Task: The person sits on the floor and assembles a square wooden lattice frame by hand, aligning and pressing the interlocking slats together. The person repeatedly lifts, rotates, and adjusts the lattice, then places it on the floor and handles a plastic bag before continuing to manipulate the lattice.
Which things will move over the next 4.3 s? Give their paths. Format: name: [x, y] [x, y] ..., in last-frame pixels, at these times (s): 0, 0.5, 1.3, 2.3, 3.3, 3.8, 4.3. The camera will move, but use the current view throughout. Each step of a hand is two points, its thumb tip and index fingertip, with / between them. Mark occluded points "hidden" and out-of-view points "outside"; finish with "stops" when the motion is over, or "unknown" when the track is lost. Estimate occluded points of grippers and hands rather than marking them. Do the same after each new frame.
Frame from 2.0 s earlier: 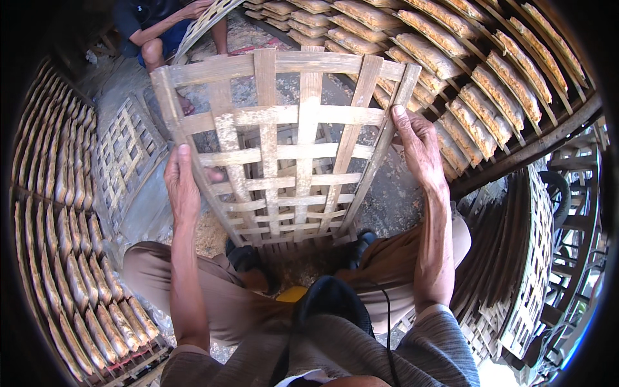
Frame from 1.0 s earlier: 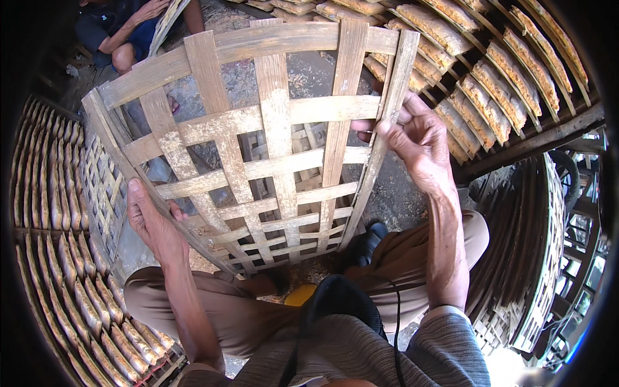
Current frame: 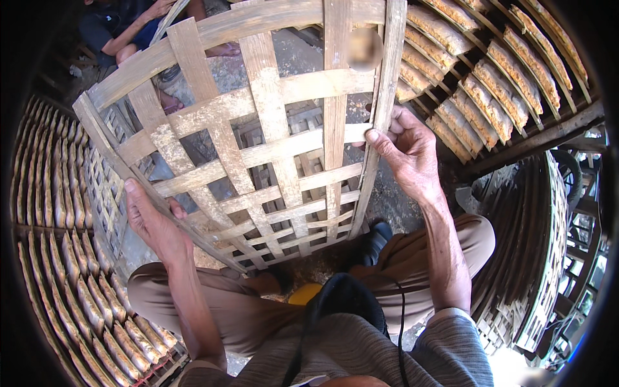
woven bamboo lattice frame: [259, 153] [261, 145] [258, 143] [248, 166] [253, 139] [248, 168] [244, 154]
left hand: [129, 183]/[152, 190] [124, 182]/[148, 183] [122, 178]/[144, 172] [137, 176]/[152, 169] [156, 171]/[169, 168] [144, 172]/[155, 168] [137, 175]/[147, 169]
right hand: [368, 135]/[369, 114] [368, 147]/[366, 123] [374, 132]/[363, 139] [346, 155]/[355, 131] [367, 138]/[364, 121] [384, 125]/[361, 134] [368, 150]/[359, 144]

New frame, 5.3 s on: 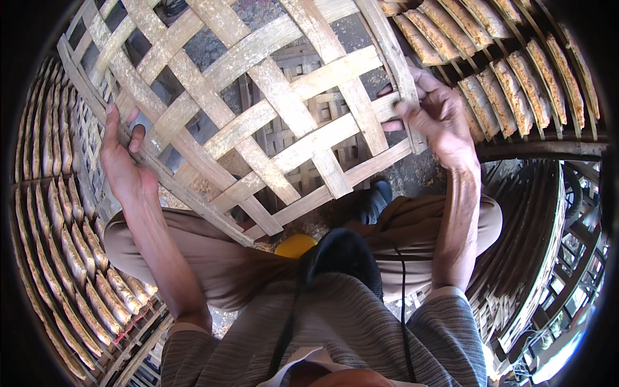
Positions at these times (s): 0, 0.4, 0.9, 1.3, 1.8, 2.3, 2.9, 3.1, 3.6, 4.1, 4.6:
woven bamboo lattice frame: [237, 82] [238, 76] [224, 34] [251, 32] [299, 49] [317, 67] [327, 75] [322, 71] [301, 56] [310, 49] [393, 22]
left hand: [109, 109]/[122, 101] [113, 102]/[122, 99] [112, 102]/[128, 102] [134, 96]/[149, 98] [154, 105]/[163, 111] [168, 106]/[172, 108] [196, 104]/[196, 103] [196, 99]/[199, 99] [171, 85]/[186, 87] [160, 112]/[179, 50] [256, 138]/[246, 107]
right hand: [396, 106]/[388, 71] [391, 121]/[389, 78] [402, 97]/[390, 91] [417, 74]/[404, 79] [465, 62]/[441, 63] [496, 69]/[468, 65] [532, 92]/[496, 75] [511, 78]/[491, 71] [468, 67]/[443, 63] [436, 67]/[419, 79] [473, 60]/[433, 53]

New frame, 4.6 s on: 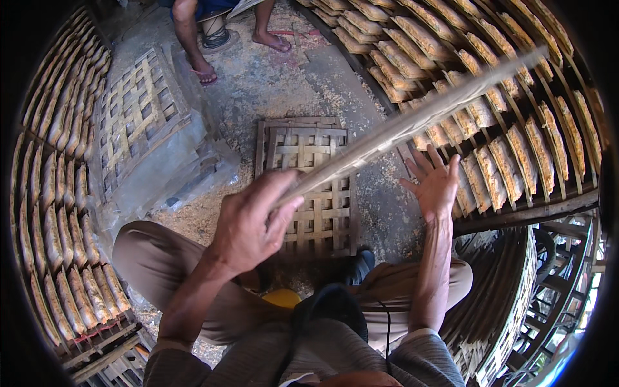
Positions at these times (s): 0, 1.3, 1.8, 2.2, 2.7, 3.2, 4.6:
woven bamboo lattice frame: [406, 131] [391, 163] [359, 170] [348, 167] [304, 188] [295, 196] [295, 196]
left hand: [299, 202]/[299, 177] [330, 252]/[342, 235] [350, 260]/[350, 241] [314, 238]/[309, 220] [298, 218]/[288, 201] [156, 260]/[156, 258] [101, 258]/[115, 262]
right hand: [457, 155]/[427, 146] [488, 178]/[444, 144] [410, 185]/[419, 161] [411, 166]/[412, 148] [352, 185]/[355, 179] [360, 175]/[362, 170] [326, 170]/[323, 154]

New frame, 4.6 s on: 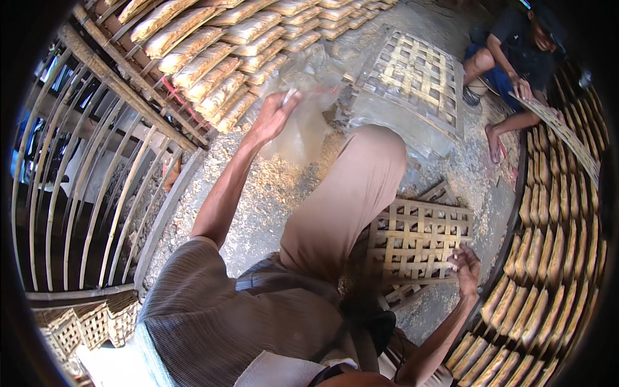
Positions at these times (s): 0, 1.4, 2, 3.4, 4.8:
clear plastic sheet: [302, 116] [497, 257] [478, 245] [492, 232] [532, 241]
left hand: [301, 94]/[294, 109] [503, 230]/[504, 218] [502, 253]/[507, 250] [524, 231]/[522, 226] [523, 192]/[525, 185]
right hand: [460, 256]/[461, 247] [518, 299]/[517, 296] [492, 273]/[518, 263] [502, 253]/[502, 251] [552, 304]/[551, 295]

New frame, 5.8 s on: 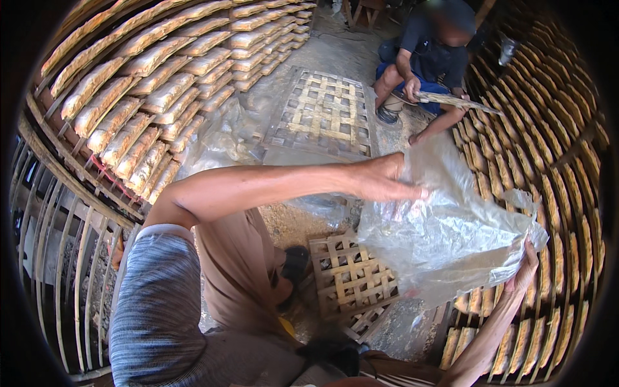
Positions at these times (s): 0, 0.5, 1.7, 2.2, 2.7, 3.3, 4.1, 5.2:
woven bamboo lattice frame: [360, 271] [360, 271] [360, 271] [360, 271] [362, 267] [405, 263] [425, 263] [372, 280]
clear plastic sheet: [450, 227] [326, 153] [320, 140] [301, 158] [301, 158] hidden hidden hidden
left hand: [428, 200]/[432, 177] [320, 88]/[303, 89] [280, 90]/[277, 62] [283, 76]/[275, 52] unknown
right hand: [529, 241]/[523, 226] [404, 160]/[402, 153] [372, 107]/[378, 105] [409, 217]/[413, 213] [380, 296]/[388, 303] [447, 270]/[442, 274] [471, 290]/[462, 289] [423, 308]/[424, 304]

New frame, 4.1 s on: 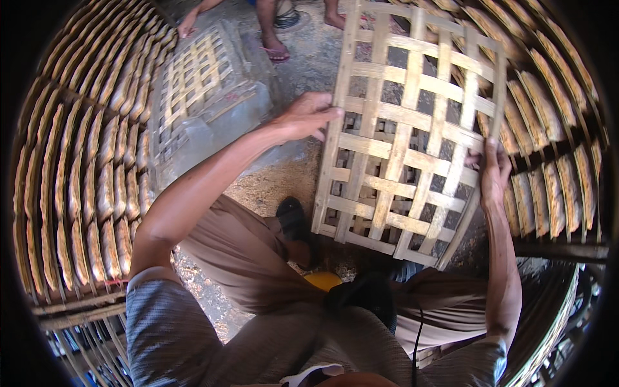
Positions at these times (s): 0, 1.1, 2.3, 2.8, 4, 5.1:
woven bamboo lattice frame: [411, 135] [376, 191] stops
clear plastic sheet: hidden [191, 208] [146, 251] [118, 237] [429, 121] [494, 182]
left hand: [343, 115]/[341, 109] [213, 217]/[209, 216] [113, 274]/[123, 270] [185, 127]/[184, 126] [408, 22]/[408, 21] [456, 144]/[451, 130]
right hand: [490, 140]/[481, 142] [452, 182]/[452, 176] [454, 182]/[449, 172] [420, 182]/[417, 161] [534, 104]/[523, 96] [570, 129]/[563, 117]

